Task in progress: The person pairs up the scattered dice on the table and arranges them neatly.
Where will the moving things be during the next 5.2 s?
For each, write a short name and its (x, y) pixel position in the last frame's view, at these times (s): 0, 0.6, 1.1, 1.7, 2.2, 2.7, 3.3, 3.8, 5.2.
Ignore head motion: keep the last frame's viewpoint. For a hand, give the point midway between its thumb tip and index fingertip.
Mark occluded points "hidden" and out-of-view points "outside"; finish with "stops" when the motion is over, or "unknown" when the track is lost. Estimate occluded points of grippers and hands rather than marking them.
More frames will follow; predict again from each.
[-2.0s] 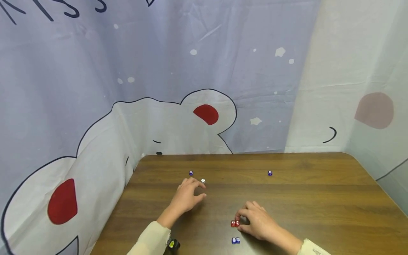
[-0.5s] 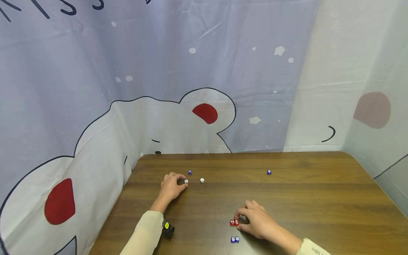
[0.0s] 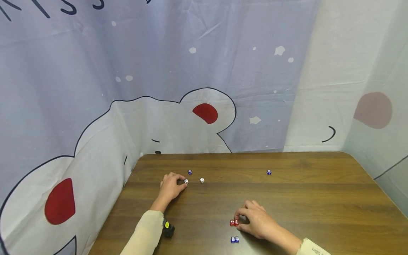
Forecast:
white die: (186, 181) (186, 181) (190, 184) (196, 190) (200, 193) (207, 198) (213, 201) (218, 205) (229, 212)
left hand: (184, 181) (185, 181) (188, 185) (194, 190) (199, 194) (205, 198) (211, 201) (215, 205) (225, 211)
right hand: (234, 223) (234, 223) (234, 223) (234, 223) (234, 223) (234, 223) (234, 223) (234, 223) (229, 196)

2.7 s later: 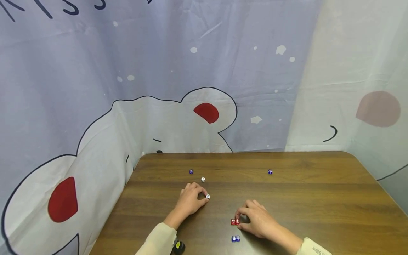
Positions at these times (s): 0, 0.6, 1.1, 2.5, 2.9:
white die: (208, 197) (214, 201) (219, 205) (229, 211) (230, 211)
left hand: (206, 197) (212, 201) (216, 204) (226, 211) (227, 211)
right hand: (235, 222) (235, 222) (234, 222) (230, 196) (220, 186)

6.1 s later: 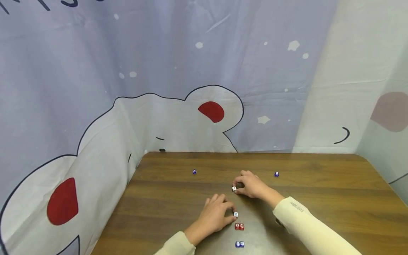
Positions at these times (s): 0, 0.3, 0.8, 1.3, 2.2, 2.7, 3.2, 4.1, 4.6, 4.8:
white die: (234, 189) (237, 193) (243, 201) (243, 206) (241, 213) stops
left hand: (234, 214) (233, 214) (234, 213) (234, 214) (234, 213) (234, 213) (229, 211) (206, 180) (198, 173) (197, 172)
right hand: (232, 189) (236, 193) (240, 201) (241, 205) (239, 213) stops

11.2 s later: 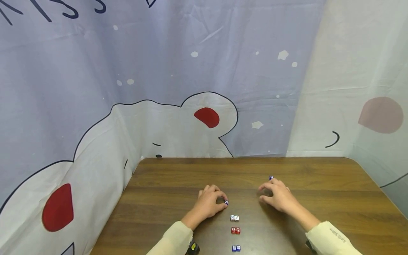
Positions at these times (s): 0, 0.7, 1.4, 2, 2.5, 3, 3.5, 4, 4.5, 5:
dark blue die: (271, 178) (271, 178) (271, 178) (271, 178) (271, 178) (268, 183) (266, 188) (264, 189) (263, 192) (259, 194)
right hand: (257, 193) (265, 184) (269, 179) (267, 177) (267, 179) (265, 184) (262, 187) (261, 189) (260, 192) (257, 195)

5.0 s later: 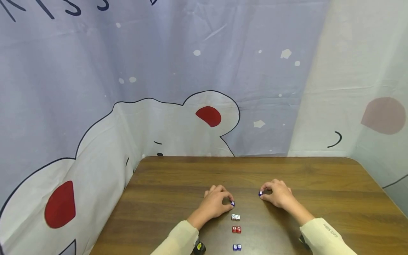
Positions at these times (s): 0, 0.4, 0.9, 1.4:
dark blue die: (261, 193) (257, 195) (253, 198) hidden
right hand: (258, 194) (254, 196) (250, 199) unknown

